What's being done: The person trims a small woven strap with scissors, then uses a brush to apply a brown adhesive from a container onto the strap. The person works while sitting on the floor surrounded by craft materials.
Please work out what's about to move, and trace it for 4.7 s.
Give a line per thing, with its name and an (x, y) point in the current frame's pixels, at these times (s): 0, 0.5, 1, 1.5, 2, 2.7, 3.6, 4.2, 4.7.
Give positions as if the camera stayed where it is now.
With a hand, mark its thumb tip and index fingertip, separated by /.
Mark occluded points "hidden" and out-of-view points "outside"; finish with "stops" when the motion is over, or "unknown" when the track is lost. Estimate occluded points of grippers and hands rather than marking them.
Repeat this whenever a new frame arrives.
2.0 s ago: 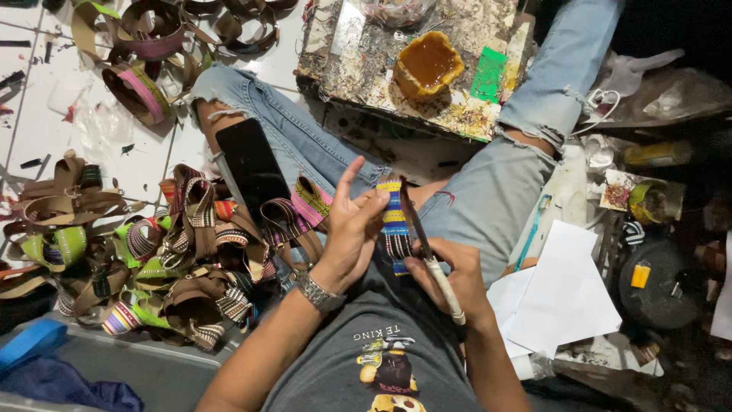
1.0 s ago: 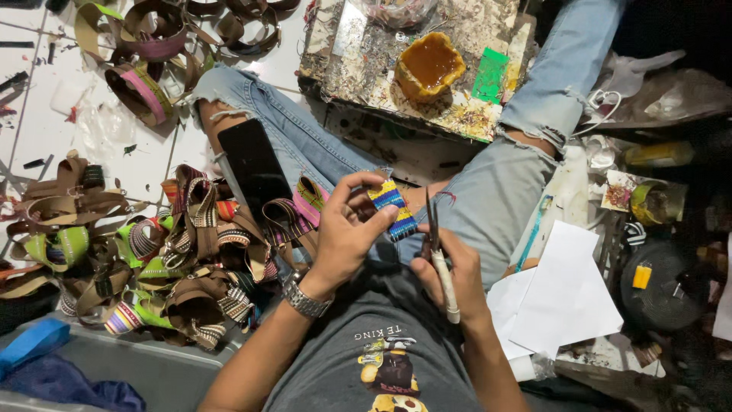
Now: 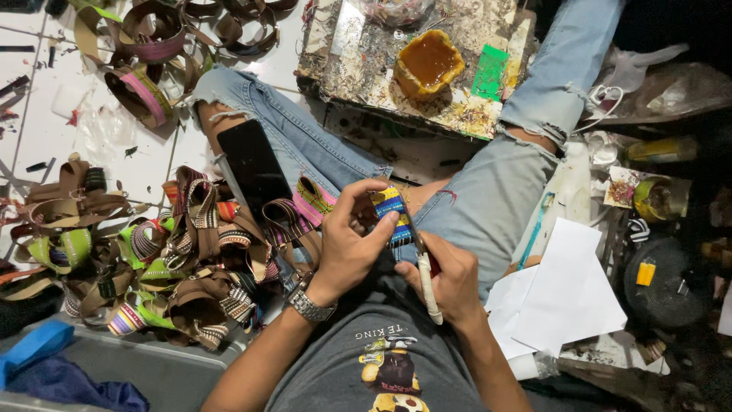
blue and yellow woven strap: (392, 217) (388, 216) (405, 227) (395, 220) (389, 213) (389, 214) (388, 214) (390, 209) (403, 222)
scissors with red and white handles: (422, 252) (426, 250) (444, 234) (450, 233) (422, 255) (423, 255) (421, 255) (464, 239) (452, 240)
left hand: (395, 211)/(385, 181) (394, 208)/(381, 177) (412, 225)/(408, 197) (396, 213)/(387, 181) (392, 210)/(381, 176) (392, 210)/(383, 178) (392, 208)/(381, 174) (368, 203)/(375, 176) (374, 206)/(379, 179)
right hand: (395, 265)/(410, 239) (410, 267)/(411, 234) (420, 231)/(416, 232) (435, 234)/(424, 225) (396, 275)/(409, 246) (399, 271)/(416, 254) (398, 267)/(412, 253) (448, 240)/(437, 224) (435, 247)/(428, 247)

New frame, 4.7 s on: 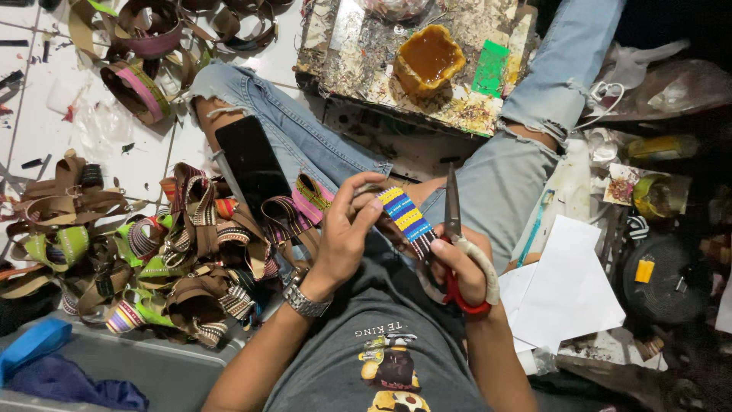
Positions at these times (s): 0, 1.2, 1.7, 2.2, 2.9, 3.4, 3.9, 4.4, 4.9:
blue and yellow woven strap: (404, 217) (406, 204) (403, 212) (407, 217) (396, 208) (389, 192) (379, 188) stops
scissors with red and white handles: (453, 236) (450, 216) (447, 217) (445, 214) (459, 213) (467, 218) (443, 248) (430, 248) (425, 248)
left hand: (374, 202)/(380, 175) (410, 222)/(404, 188) (409, 218)/(406, 189) (412, 225)/(408, 199) (404, 212)/(399, 183) (400, 211)/(380, 164) (390, 206)/(368, 161) stops
right hand: (436, 243)/(428, 243) (426, 217)/(421, 207) (425, 215)/(419, 220) (425, 213)/(420, 220) (440, 208)/(433, 220) (444, 215)/(439, 212) (422, 256)/(425, 237) (406, 260)/(416, 245) (403, 259)/(416, 248)

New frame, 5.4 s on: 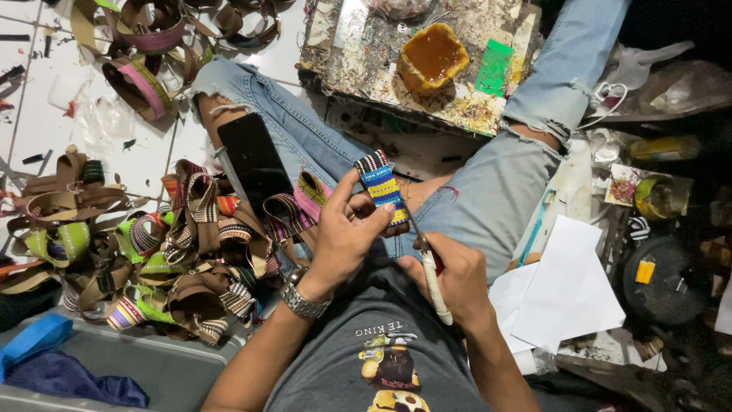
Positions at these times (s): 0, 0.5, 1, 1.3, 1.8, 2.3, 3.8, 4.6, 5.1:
blue and yellow woven strap: (383, 195) (380, 191) (408, 214) (408, 218) (396, 208) (396, 204) (380, 192) (377, 192) (396, 204)
scissors with red and white handles: (424, 248) (438, 245) (451, 225) (456, 221) (467, 220) (471, 217) (425, 253) (451, 238) (433, 238)
left hand: (393, 208)/(373, 163) (389, 201)/(377, 169) (417, 226)/(413, 213) (417, 225)/(415, 218) (402, 208)/(405, 199) (408, 223)/(396, 182) (396, 210)/(376, 167) (393, 211)/(370, 169) (406, 217)/(390, 174)
right hand: (400, 257)/(417, 250) (423, 252)/(418, 243) (432, 225)/(423, 216) (435, 218)/(428, 225) (447, 214)/(439, 224) (451, 212)/(443, 218) (399, 264)/(419, 248) (449, 235)/(428, 242) (410, 239)/(413, 240)

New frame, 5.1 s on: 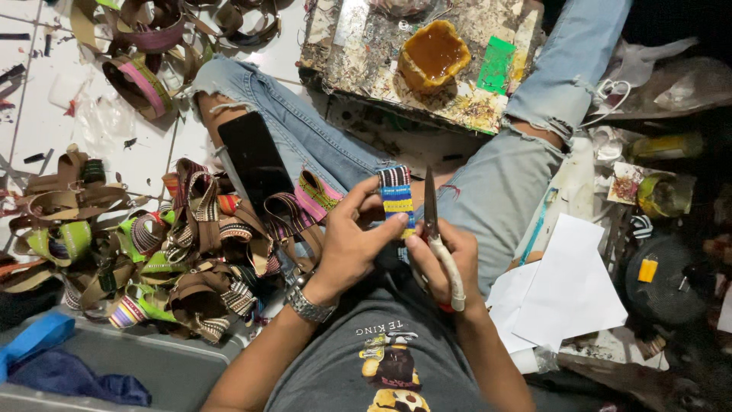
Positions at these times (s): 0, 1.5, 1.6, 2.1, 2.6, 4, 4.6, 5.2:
blue and yellow woven strap: (397, 203) (402, 208) (401, 209) (383, 203) (385, 203) (387, 212) (392, 211) (399, 222)
scissors with red and white handles: (433, 237) (451, 217) (450, 218) (427, 260) (427, 261) (433, 256) (482, 219) (451, 221)
left hand: (406, 216)/(391, 173) (404, 216)/(389, 177) (403, 215)/(389, 175) (385, 204)/(375, 166) (385, 206)/(376, 171) (390, 204)/(386, 179) (390, 205)/(390, 191) (406, 219)/(393, 218)
right hand: (411, 238)/(414, 239) (428, 214)/(424, 216) (427, 214)/(422, 218) (403, 277)/(408, 247) (402, 273)/(412, 247) (413, 262)/(429, 250) (475, 220)/(452, 204) (425, 220)/(421, 218)

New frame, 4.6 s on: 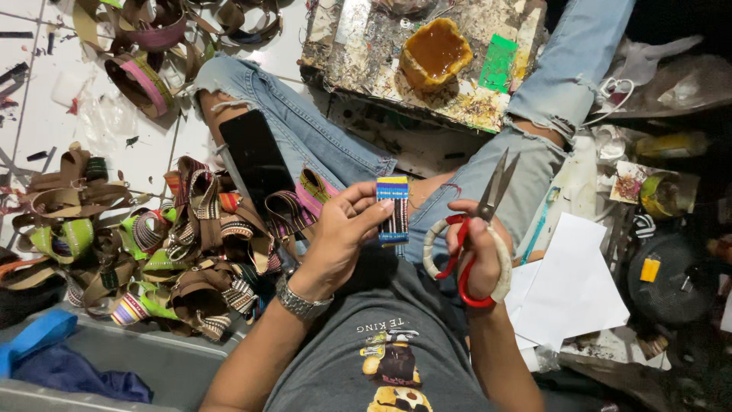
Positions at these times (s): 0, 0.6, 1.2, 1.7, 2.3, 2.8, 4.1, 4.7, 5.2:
blue and yellow woven strap: (392, 209) (399, 220) (377, 200) (392, 206) (391, 207) (390, 205) (379, 211) (401, 216) (405, 220)
scissors with red and white handles: (483, 217) (452, 219) (425, 259) (423, 249) (420, 248) (420, 248) (419, 254) (443, 220) (448, 220)
left hand: (391, 203)/(390, 190) (407, 217)/(394, 217) (383, 197)/(363, 206) (396, 203)/(379, 208) (395, 202)/(377, 208) (393, 204)/(375, 209) (376, 188)/(340, 151) (407, 216)/(379, 169) (409, 219)/(387, 170)
right hand: (476, 218)/(453, 203) (425, 219)/(422, 216) (427, 274)/(410, 275) (416, 260)/(405, 256) (411, 260)/(410, 257) (403, 259)/(409, 254) (396, 257)/(401, 252) (420, 220)/(415, 213) (425, 219)/(422, 225)

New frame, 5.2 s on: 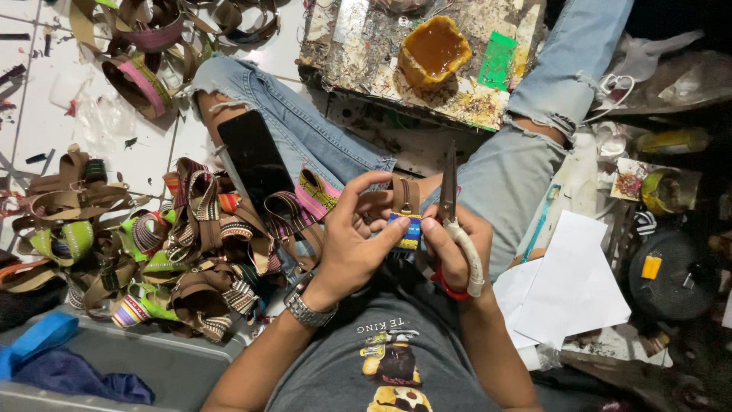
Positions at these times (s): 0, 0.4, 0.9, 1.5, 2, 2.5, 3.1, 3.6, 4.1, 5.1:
blue and yellow woven strap: (405, 220) (405, 225) (407, 225) (406, 226) (403, 226) (402, 222) (400, 221) (401, 222) (398, 207) (421, 203)
scissors with red and white handles: (448, 220) (447, 222) (443, 225) (445, 224) (463, 219) (496, 205) (486, 210) (495, 207) (462, 256) (435, 249)
left hand: (409, 219)/(386, 170) (405, 222)/(389, 173) (411, 223)/(396, 174) (411, 220)/(399, 171) (407, 221)/(395, 173) (403, 215)/(391, 170) (400, 217)/(387, 174) (401, 216)/(389, 174) (391, 200)/(376, 160) (414, 195)/(402, 157)
right hand: (425, 218)/(423, 224) (425, 228)/(425, 234) (422, 232)/(420, 231) (424, 232)/(421, 220) (441, 227)/(439, 228) (473, 196)/(468, 212) (463, 204)/(458, 206) (480, 203)/(462, 200) (463, 268)/(425, 259) (433, 258)/(423, 268)

